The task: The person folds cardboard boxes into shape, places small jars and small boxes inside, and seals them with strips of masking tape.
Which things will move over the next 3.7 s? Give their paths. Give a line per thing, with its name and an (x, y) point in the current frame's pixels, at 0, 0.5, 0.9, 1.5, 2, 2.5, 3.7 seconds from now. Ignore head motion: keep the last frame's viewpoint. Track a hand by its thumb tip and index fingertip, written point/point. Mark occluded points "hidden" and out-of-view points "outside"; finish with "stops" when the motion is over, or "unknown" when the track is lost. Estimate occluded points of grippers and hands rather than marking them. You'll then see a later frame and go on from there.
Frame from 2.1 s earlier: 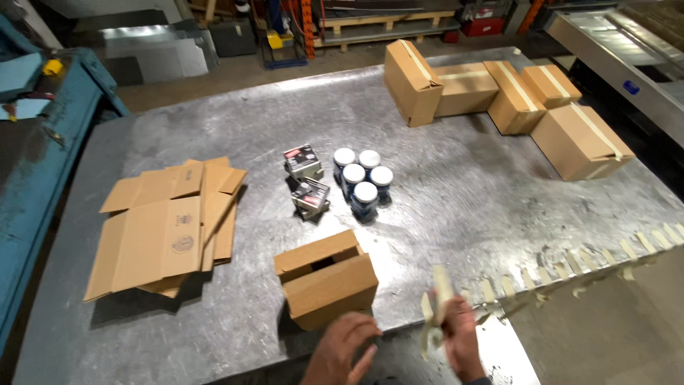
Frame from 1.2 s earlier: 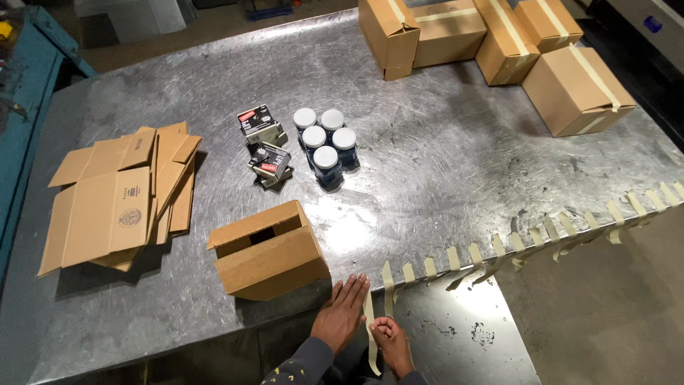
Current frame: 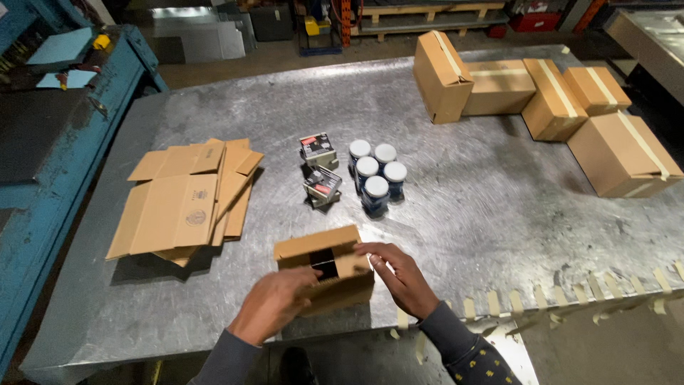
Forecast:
small cardboard box: (325, 269) (316, 261) (310, 283) (215, 235) (162, 201) (176, 195) (176, 195)
left hand: (307, 302)/(319, 283) (293, 272)/(287, 278) (266, 285)/(262, 273) (184, 267)/(181, 257) (182, 239)/(190, 245) (299, 293)/(295, 296) (442, 92)/(429, 77)
right hand: (372, 257)/(355, 252) (350, 264)/(351, 245) (380, 302)/(368, 284) (302, 297)/(289, 284) (278, 318)/(270, 303) (327, 329)/(320, 315) unknown

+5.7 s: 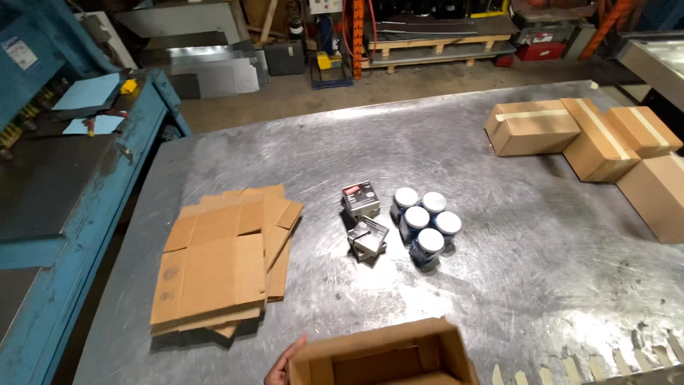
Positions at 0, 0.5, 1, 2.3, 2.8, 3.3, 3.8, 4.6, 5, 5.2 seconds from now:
long narrow cardboard box: (379, 358) (377, 357) (374, 356) (370, 349) (365, 350) (364, 351) (365, 352) (368, 355) (363, 352) (367, 360)
masking tape strip: (486, 103) (486, 103) (486, 103) (486, 103) (486, 103) (360, 357) (354, 360) (349, 381) (367, 376) (400, 379)

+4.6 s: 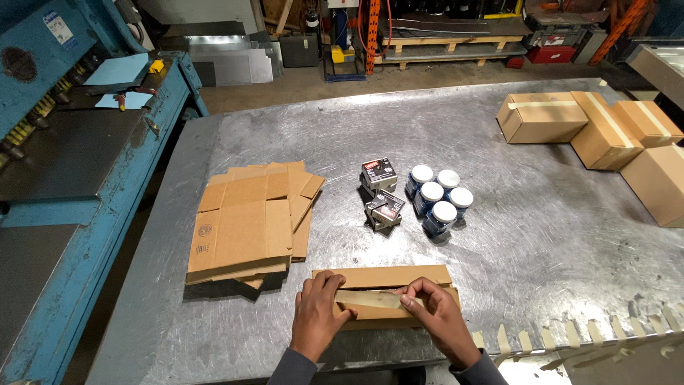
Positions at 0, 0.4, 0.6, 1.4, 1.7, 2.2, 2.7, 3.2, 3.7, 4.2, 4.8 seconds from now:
masking tape strip: (372, 299) (391, 289) (414, 304) outside outside outside outside outside (467, 344) stops
left hand: (352, 313)/(343, 284) (344, 303)/(340, 279) (391, 344)/(388, 333) (446, 370)/(447, 368) outside (444, 346)/(445, 338) (449, 357)/(452, 345) (430, 370)/(449, 340) (440, 363)/(447, 337) (350, 308)/(345, 307) (321, 323)/(304, 317)
right hand: (403, 299)/(408, 303) (429, 308)/(436, 316) (451, 337)/(454, 341) outside outside outside outside outside outside (470, 330)/(455, 316) (427, 324)/(445, 313)

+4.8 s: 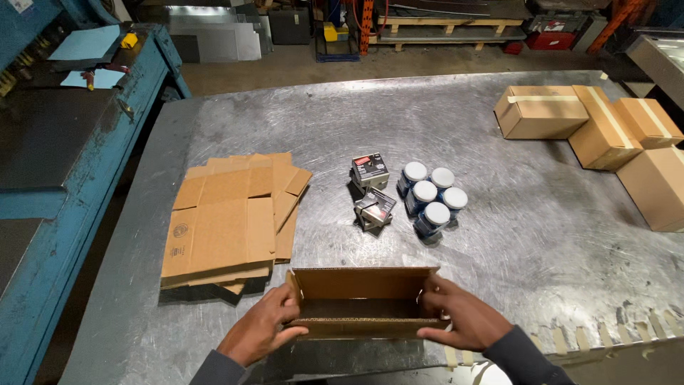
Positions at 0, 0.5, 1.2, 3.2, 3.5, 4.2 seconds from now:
long narrow cardboard box: (366, 304) (360, 266) (366, 302) (331, 199) stops
left hand: (307, 329)/(289, 324) (307, 295)/(277, 267) (310, 317)/(303, 307) (413, 333)/(414, 342) (487, 346)/(482, 356) (591, 269)/(587, 273)
right hand: (417, 332)/(437, 320) (410, 295)/(425, 275) (440, 321)/(443, 320) unknown

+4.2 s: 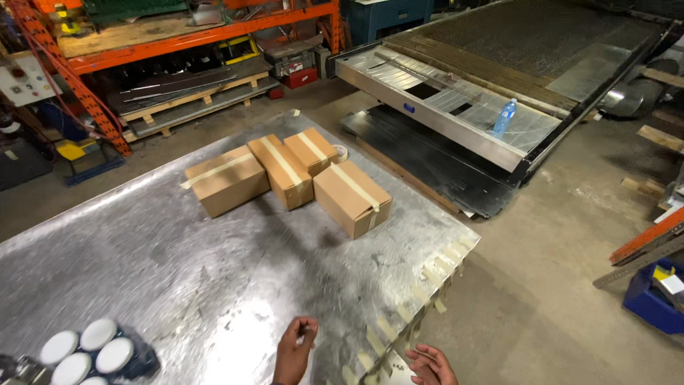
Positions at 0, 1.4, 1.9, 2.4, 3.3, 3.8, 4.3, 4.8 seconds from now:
wide cardboard box: (352, 199) (362, 223) (318, 284) (284, 307) (288, 302) stops
masking tape strip: (355, 186) (355, 186) (355, 186) (281, 296) (297, 267) (320, 263) outside outside
left hand: (314, 320)/(316, 324) (332, 217)/(317, 217) (279, 299)/(280, 306) (234, 338)/(235, 337) (282, 261)/(283, 266) (291, 252)/(289, 249) (224, 384)/outside outside
right hand: (420, 352)/(417, 346) (387, 249)/(394, 236) (352, 289)/(354, 266) (321, 308)/(326, 280) (312, 265)/(312, 266) (348, 272)/(347, 273) outside outside

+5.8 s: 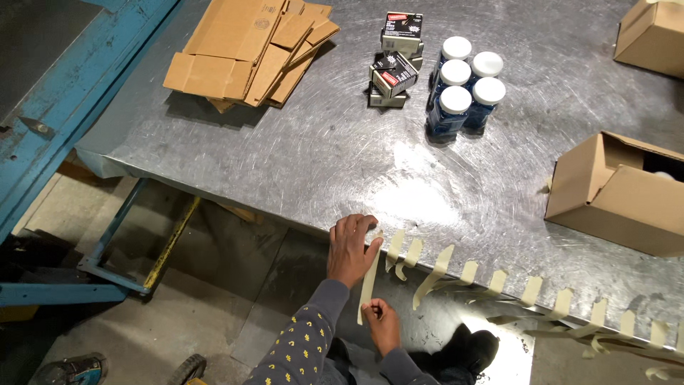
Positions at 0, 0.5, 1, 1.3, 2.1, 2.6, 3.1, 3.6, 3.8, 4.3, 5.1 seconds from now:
wide cardboard box: (620, 198) (620, 198) (620, 198) (620, 198) (642, 202) (660, 199) outside outside outside outside outside
masking tape strip: (369, 280) (371, 263) (377, 252) (381, 244) stops
blue jar with white lid: (663, 176) (663, 176) (663, 176) (663, 176) (663, 176) (663, 176) (631, 200) outside outside (490, 136) (495, 132)
left hand: (381, 239)/(375, 224) (381, 227)/(379, 219) (398, 217)/(395, 208) (561, 221)/(557, 204) (626, 235)/(608, 226) (637, 222)/(617, 195) (642, 228)/(638, 193) outside (641, 205)/(643, 139) (479, 161)/(458, 129) (587, 209)/(558, 199)
right hand: (364, 303)/(363, 305) (361, 289)/(368, 293) (422, 320)/(421, 305) (645, 304)/(653, 292) outside/(656, 241) outside (598, 224)/(611, 184) outside outside outside outside

